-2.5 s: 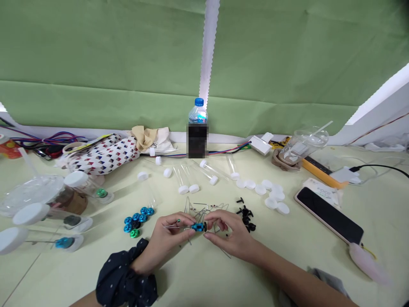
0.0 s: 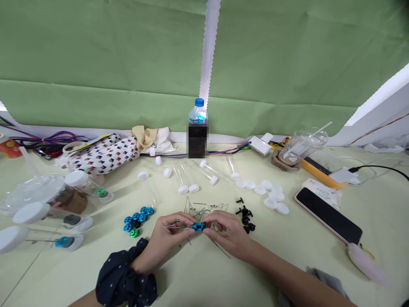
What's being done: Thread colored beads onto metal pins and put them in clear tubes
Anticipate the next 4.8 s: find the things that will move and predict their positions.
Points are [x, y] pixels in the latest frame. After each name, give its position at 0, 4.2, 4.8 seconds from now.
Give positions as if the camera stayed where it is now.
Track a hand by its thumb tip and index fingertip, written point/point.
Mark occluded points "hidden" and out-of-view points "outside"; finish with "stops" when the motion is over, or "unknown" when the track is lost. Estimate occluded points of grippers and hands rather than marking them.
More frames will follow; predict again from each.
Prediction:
left hand: [195, 231]/[195, 228] [196, 233]/[195, 229] [199, 238]/[204, 230]

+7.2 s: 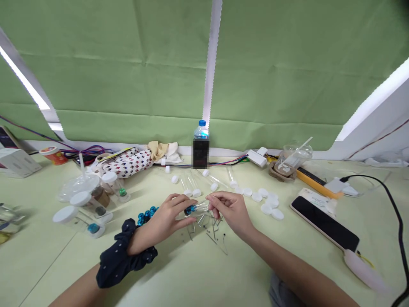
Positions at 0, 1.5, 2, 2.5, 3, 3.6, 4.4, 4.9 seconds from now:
blue and black bead on a metal pin: [190, 209] [180, 204] [180, 204] [179, 204] [179, 204] [180, 205] [188, 213] [188, 215]
clear plastic tube with white base: [194, 209] [180, 210] [180, 211] [179, 211] [179, 211] [179, 213] [189, 213] [190, 214]
bent metal pin: hidden hidden hidden hidden hidden [190, 211] [200, 205] [198, 207]
left hand: [195, 220]/[200, 204] [184, 208]/[184, 200] [184, 208]/[184, 200] [183, 208]/[183, 200] [184, 209]/[184, 200] [185, 209]/[185, 201] [192, 221]/[194, 209] [191, 223]/[195, 210]
right hand: [210, 197]/[209, 203] [205, 221]/[202, 220] [200, 216]/[198, 220] [188, 243]/[188, 226] [190, 244]/[187, 226] [189, 228]/[192, 227] [208, 201]/[207, 204] [202, 205]/[203, 196]

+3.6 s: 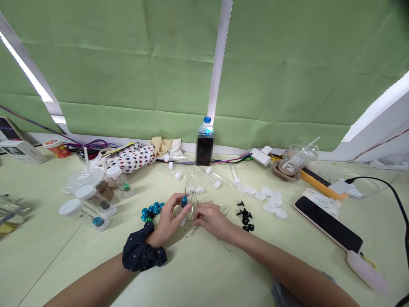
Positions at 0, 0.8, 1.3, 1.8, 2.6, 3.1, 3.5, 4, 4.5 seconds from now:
blue and black bead on a metal pin: [185, 201] [192, 209] [192, 211] [189, 215] [186, 208] stops
clear plastic tube with white base: [184, 209] [194, 209] [195, 211] [194, 213] [189, 206] [187, 207] [193, 205] stops
white tube cap: [242, 188] [242, 188] [242, 188] [242, 188] [242, 187] [242, 187] [218, 186] [216, 192] [212, 194]
bent metal pin: [194, 207] [206, 202] [203, 204] [201, 209] hidden hidden hidden hidden hidden
left hand: [189, 206]/[189, 197] [196, 217]/[198, 206] [196, 219]/[199, 207] [197, 220]/[201, 208] [192, 209]/[195, 202] [190, 208]/[195, 199] [195, 213]/[199, 197] stops
right hand: [193, 224]/[196, 224] [214, 199]/[212, 202] [208, 202]/[209, 193] [205, 205]/[206, 204] [236, 185]/[235, 185] [242, 190]/[239, 184] [220, 190]/[220, 184] [216, 195]/[207, 187] [215, 197]/[205, 189]

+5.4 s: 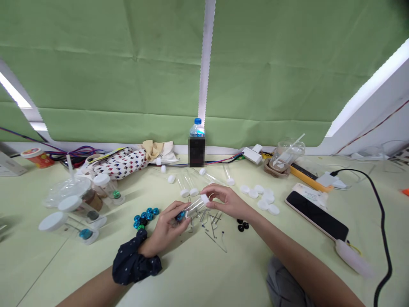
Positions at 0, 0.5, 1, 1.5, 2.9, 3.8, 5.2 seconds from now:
blue and black bead on a metal pin: [181, 216] [181, 218] [182, 219] [181, 219] [180, 215] [128, 190] hidden
clear plastic tube with white base: [191, 209] [192, 210] [193, 212] [192, 213] [189, 209] [125, 184] hidden
white tube cap: [204, 200] [205, 202] [207, 205] [206, 205] [201, 200] [121, 175] hidden
left hand: [189, 219]/[194, 206] [189, 221]/[195, 206] [190, 223]/[196, 207] [189, 223]/[195, 208] [187, 217]/[188, 204] [136, 185]/[131, 182] unknown
right hand: [207, 205]/[200, 195] [208, 207]/[200, 198] [208, 211]/[201, 203] [206, 211]/[199, 201] [204, 205]/[194, 191] [208, 193]/[204, 194] [208, 194]/[204, 196]

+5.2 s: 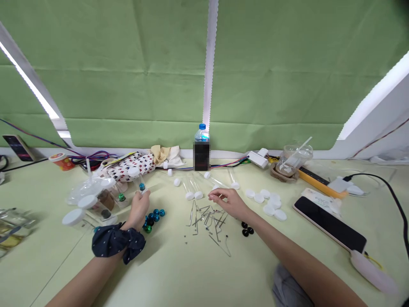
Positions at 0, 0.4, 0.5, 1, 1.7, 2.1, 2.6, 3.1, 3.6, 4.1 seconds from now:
clear plastic tube with white base: hidden [140, 182] [140, 182] [132, 179] stops
white tube cap: hidden [135, 173] [135, 173] [126, 171] stops
bunch of blue, green and black beads: [153, 218] [153, 218] [153, 218] [153, 218] [159, 218] [174, 204] [176, 199] stops
right hand: [212, 197]/[208, 199] [213, 196]/[210, 198] [212, 196]/[209, 198] [210, 203]/[204, 198] [212, 199]/[207, 197] [213, 198]/[209, 196] [210, 208]/[209, 208] [206, 213]/[207, 211] [208, 209]/[210, 211] [211, 200]/[208, 202]

